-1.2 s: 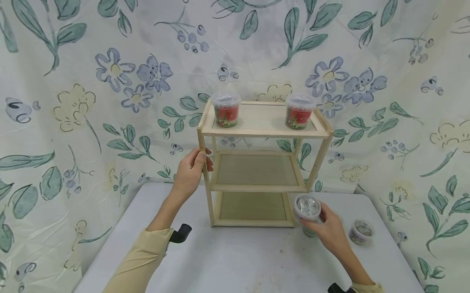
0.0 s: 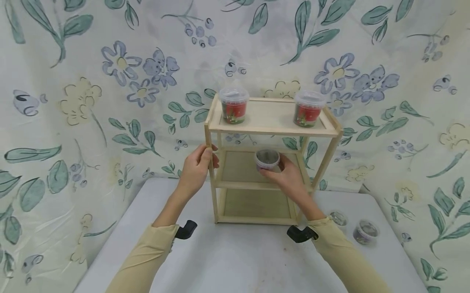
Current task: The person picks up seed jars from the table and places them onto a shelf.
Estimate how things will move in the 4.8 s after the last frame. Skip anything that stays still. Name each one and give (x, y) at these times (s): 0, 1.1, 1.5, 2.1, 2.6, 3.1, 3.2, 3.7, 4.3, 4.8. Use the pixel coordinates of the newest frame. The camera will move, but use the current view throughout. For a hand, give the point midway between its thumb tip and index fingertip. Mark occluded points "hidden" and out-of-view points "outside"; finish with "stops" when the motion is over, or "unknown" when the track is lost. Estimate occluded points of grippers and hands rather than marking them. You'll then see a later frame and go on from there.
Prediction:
seed jar with purple label: (267, 161) (232, 164) stops
right hand: (253, 162) (220, 166) (219, 166) (219, 166) (226, 165) (242, 170) (245, 172) (267, 186) (293, 208) (318, 225)

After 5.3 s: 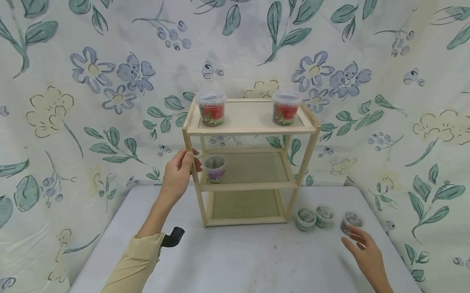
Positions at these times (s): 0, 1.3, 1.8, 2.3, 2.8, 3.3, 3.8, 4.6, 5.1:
seed jar with purple label: (352, 223) (352, 224) (352, 223) (352, 223) (351, 222) (353, 222) (352, 217) (340, 207) (331, 202)
right hand: (333, 229) (342, 223) (341, 222) (341, 222) (341, 222) (342, 221) (340, 216) (328, 206) (319, 202)

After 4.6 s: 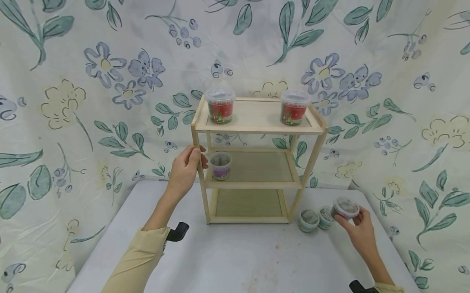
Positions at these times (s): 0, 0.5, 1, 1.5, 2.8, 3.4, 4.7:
seed jar with purple label: (345, 210) (336, 205) (328, 200) (315, 192) (290, 174) (282, 166) (282, 165)
right hand: (332, 209) (323, 204) (314, 200) (301, 194) (276, 176) (270, 167) (271, 167)

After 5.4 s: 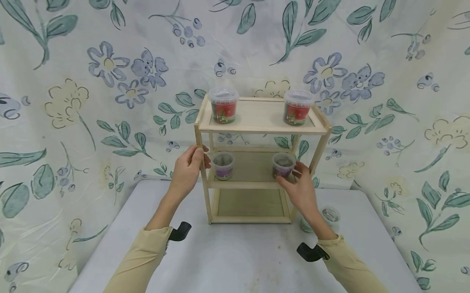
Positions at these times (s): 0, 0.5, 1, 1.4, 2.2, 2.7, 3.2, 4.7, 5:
right hand: (275, 168) (280, 174) (292, 185) (298, 190) (307, 198) (320, 204) (328, 211) (318, 219) (317, 219)

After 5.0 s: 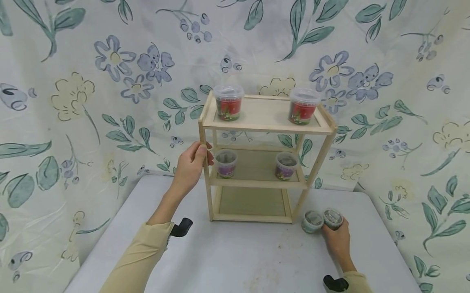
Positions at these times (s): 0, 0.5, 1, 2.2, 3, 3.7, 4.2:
seed jar with green label: (333, 221) (333, 221) (334, 220) (338, 218) (327, 219) (314, 219) (299, 217)
right hand: (319, 219) (319, 219) (321, 218) (325, 216) (312, 217) (299, 216) (284, 215)

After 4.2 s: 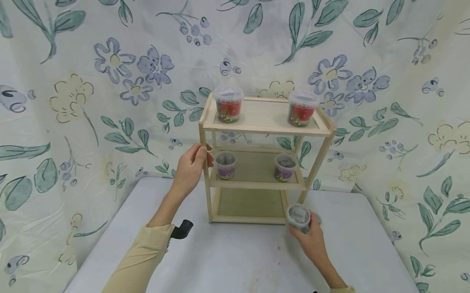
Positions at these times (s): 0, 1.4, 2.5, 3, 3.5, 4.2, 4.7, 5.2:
seed jar with green label: (298, 218) (268, 211) (242, 206) (239, 203) (231, 200) (227, 201) stops
right hand: (284, 216) (255, 210) (231, 206) (227, 203) (220, 200) (216, 202) stops

